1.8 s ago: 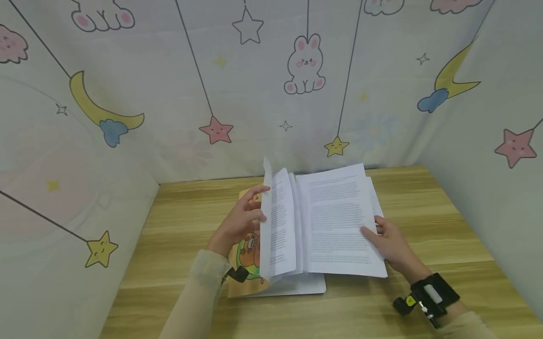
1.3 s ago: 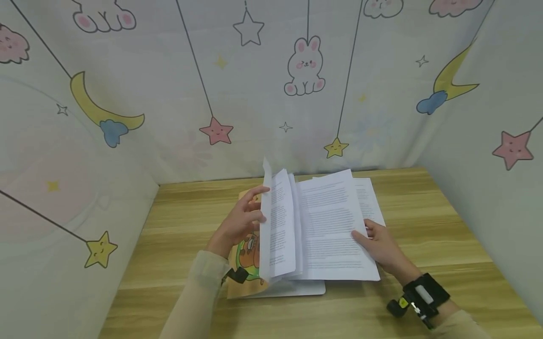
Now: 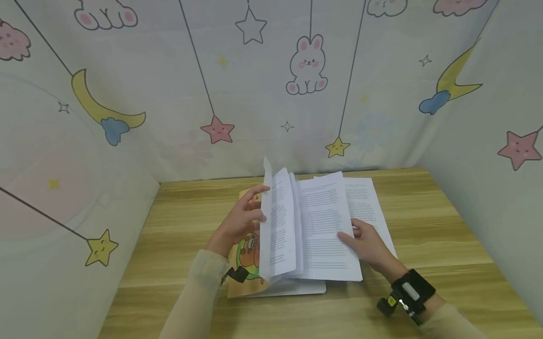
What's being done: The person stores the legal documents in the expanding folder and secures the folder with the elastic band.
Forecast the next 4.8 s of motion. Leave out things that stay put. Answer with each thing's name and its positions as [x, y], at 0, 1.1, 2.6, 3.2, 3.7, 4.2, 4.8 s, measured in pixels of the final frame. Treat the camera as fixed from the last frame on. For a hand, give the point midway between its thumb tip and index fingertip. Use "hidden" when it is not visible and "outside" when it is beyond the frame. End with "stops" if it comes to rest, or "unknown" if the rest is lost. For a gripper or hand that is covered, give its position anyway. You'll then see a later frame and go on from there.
printed white document sheet: [318, 228] [313, 226] [308, 227] [304, 229] stops
right hand: [334, 227] [328, 220] [308, 228] [303, 229] [304, 228] [304, 227] [300, 227]

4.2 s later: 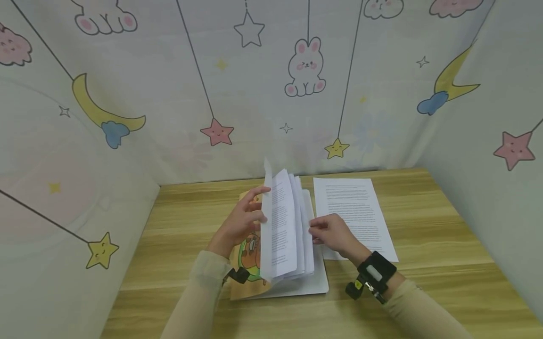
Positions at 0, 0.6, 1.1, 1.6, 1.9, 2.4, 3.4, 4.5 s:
printed white document sheet: [353, 217] [353, 217] [353, 217] [353, 217] [353, 217] [353, 217] [356, 218] [364, 218]
right hand: [304, 227] [300, 228] [302, 227] [338, 215] [363, 215] [367, 227] [369, 228] [384, 218]

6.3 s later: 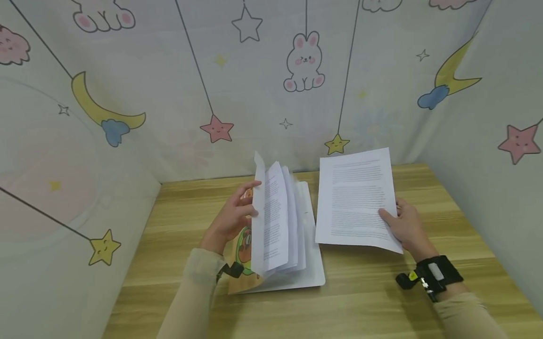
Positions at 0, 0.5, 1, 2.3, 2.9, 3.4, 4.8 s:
printed white document sheet: [356, 201] [345, 207] [341, 210] [331, 222] [330, 221] [324, 224] [322, 223]
right hand: [375, 202] [364, 207] [360, 209] [346, 218] [345, 217] [339, 215] [338, 212]

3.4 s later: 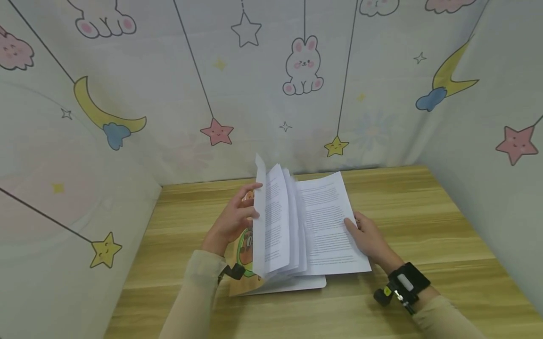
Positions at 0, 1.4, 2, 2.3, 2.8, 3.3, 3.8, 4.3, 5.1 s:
printed white document sheet: [323, 225] [321, 224] [315, 226] [313, 228] [309, 229] [308, 230] [306, 231] [303, 231] hidden
right hand: [338, 216] [337, 213] [328, 216] [325, 221] [318, 224] [309, 224] [303, 226] [302, 226] [307, 225]

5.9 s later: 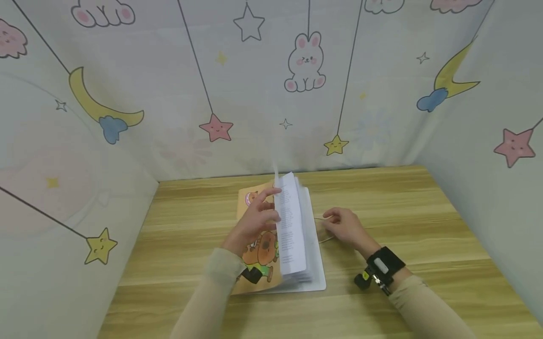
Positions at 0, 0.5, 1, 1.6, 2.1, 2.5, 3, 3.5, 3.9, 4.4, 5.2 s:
left hand: [275, 203] [287, 207] [298, 212] [302, 215] [287, 217] [267, 220] [266, 233] stops
right hand: [318, 218] [324, 220] [328, 222] [328, 223] [330, 223] [330, 223] [328, 223] [324, 225] [311, 223] [296, 224] [287, 226]

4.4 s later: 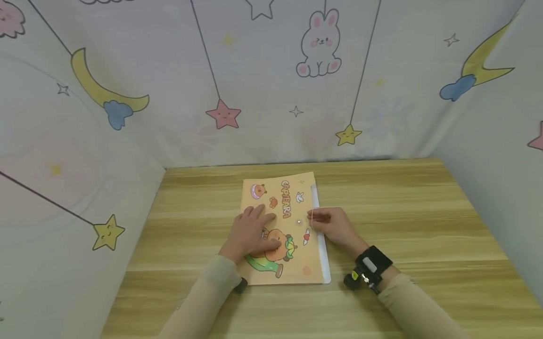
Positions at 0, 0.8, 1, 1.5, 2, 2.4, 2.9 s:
right hand: [304, 218] [295, 219] stops

